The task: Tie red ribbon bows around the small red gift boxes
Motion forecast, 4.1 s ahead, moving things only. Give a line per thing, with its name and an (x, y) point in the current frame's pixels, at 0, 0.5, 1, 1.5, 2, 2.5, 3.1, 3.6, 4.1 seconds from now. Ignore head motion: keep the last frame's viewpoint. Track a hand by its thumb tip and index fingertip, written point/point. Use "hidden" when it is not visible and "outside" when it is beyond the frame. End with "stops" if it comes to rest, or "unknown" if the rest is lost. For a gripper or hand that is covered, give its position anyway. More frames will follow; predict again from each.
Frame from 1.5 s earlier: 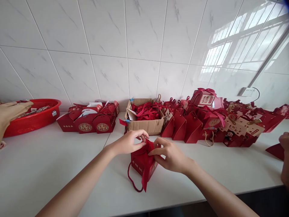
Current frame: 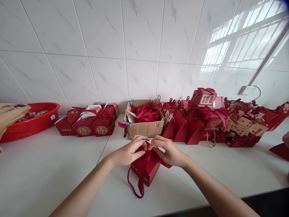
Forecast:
red satin ribbon: (148, 154) (145, 158) (144, 159) (143, 158) (142, 158) (143, 158) (145, 154) (148, 151) (150, 150)
left hand: (144, 152)/(146, 154) (143, 155)/(145, 157) (139, 147)/(141, 153) (140, 154)/(140, 153) (142, 149)/(145, 150) (142, 151)/(147, 145) (142, 150)/(146, 144) (148, 149)/(147, 149) (150, 150)/(149, 153)
right hand: (155, 149)/(148, 152) (156, 152)/(146, 159) (159, 151)/(145, 160) (157, 153)/(143, 159) (158, 153)/(143, 158) (157, 152)/(143, 159) (156, 148)/(151, 149) (155, 151)/(149, 146) (152, 143)/(153, 142)

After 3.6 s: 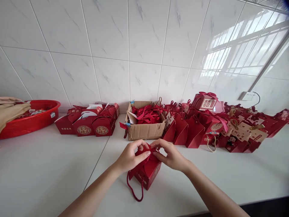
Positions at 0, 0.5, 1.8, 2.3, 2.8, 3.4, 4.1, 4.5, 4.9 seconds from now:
red satin ribbon: (149, 154) (152, 152) (152, 149) (152, 150) (152, 149) (152, 148) (151, 158) (146, 167) (146, 166)
left hand: (150, 151)/(149, 151) (151, 152)/(150, 155) (151, 151)/(147, 154) (150, 151)/(146, 155) (151, 151)/(147, 155) (150, 150)/(144, 154) (150, 149)/(145, 153) (153, 156)/(149, 158) (155, 163)/(151, 153)
right hand: (156, 153)/(151, 148) (154, 145)/(154, 145) (157, 150)/(160, 155) (161, 153)/(166, 160) (166, 150)/(167, 152) (140, 170)/(136, 171) (160, 184)/(156, 191) (162, 152)/(158, 147) (151, 156)/(159, 160)

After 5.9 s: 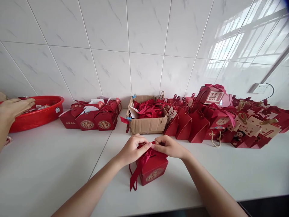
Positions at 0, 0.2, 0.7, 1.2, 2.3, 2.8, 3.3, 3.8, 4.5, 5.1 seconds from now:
small red gift box: (152, 167) (151, 167) (151, 167) (153, 164) (153, 166) (154, 166) (150, 165) (149, 167) (149, 165) (145, 160)
red satin ribbon: (146, 156) (146, 154) (150, 153) (151, 150) (154, 150) (154, 150) (146, 156) (144, 155) (154, 149) (151, 146)
left hand: (152, 143)/(150, 150) (154, 145)/(151, 151) (155, 150)/(149, 157) (151, 145)/(149, 145) (154, 151)/(152, 155) (153, 148)/(154, 148) (147, 141)/(149, 135) (146, 140)/(147, 135) (152, 151)/(150, 153) (149, 146)/(148, 147)
right hand: (152, 146)/(163, 149) (154, 145)/(161, 149) (157, 141)/(163, 145) (160, 136)/(163, 142) (158, 139)/(167, 148) (160, 139)/(163, 146) (148, 152)/(151, 152) (150, 155)/(153, 156) (158, 157)/(168, 161) (154, 153)/(160, 161)

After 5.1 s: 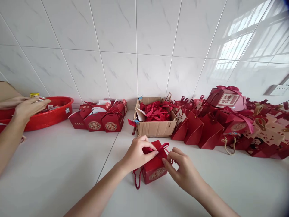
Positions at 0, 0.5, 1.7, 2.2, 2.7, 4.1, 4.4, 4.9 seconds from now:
small red gift box: (154, 166) (154, 164) (277, 107) (242, 106) (244, 103) stops
red satin ribbon: (160, 151) (161, 151) outside (256, 93) (258, 89) stops
small red gift box: (112, 121) (112, 121) (112, 121) (112, 121) (112, 121) hidden (129, 117) (164, 151)
red satin ribbon: hidden hidden hidden hidden hidden (171, 108) (190, 104) (220, 114)
left hand: (158, 151)/(158, 153) (158, 151)/(157, 152) (168, 162)/(169, 159) (168, 164)/(170, 162) (166, 176)/(172, 166) unknown
right hand: (165, 159)/(172, 168) (165, 163)/(172, 170) (256, 119)/outside (230, 111)/(278, 104) (255, 92)/outside (175, 108)/(175, 110) (198, 99)/(204, 107) (240, 95)/(254, 113)

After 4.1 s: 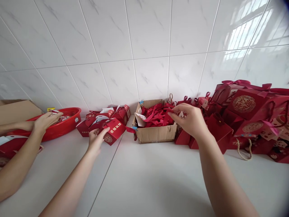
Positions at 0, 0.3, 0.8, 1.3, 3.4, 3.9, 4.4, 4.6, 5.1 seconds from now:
small red gift box: hidden (117, 130) (160, 161) stops
red satin ribbon: (166, 114) (184, 110) (218, 120) (181, 149) (165, 107) (191, 120) (216, 176) (211, 187) (194, 171)
right hand: (170, 114)/(171, 115) (192, 104)/(199, 112) (239, 97)/(258, 118) (176, 163)/(188, 161) (274, 97)/(262, 122) outside (249, 102)/(227, 114) (191, 135)/(189, 140) (174, 147)/(182, 154)

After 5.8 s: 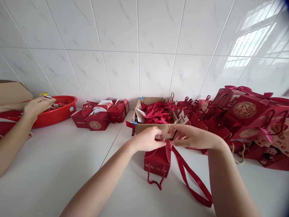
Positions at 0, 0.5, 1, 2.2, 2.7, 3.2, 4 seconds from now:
small red gift box: (158, 160) (155, 163) (153, 158) (157, 157) (156, 155) (157, 155) (152, 156)
red satin ribbon: (190, 178) (181, 167) (174, 157) (156, 141) (123, 116) (131, 131) (142, 127)
left hand: (168, 144)/(164, 145) (168, 134)/(159, 138) (148, 144)/(141, 148) (144, 131)/(142, 136) unknown

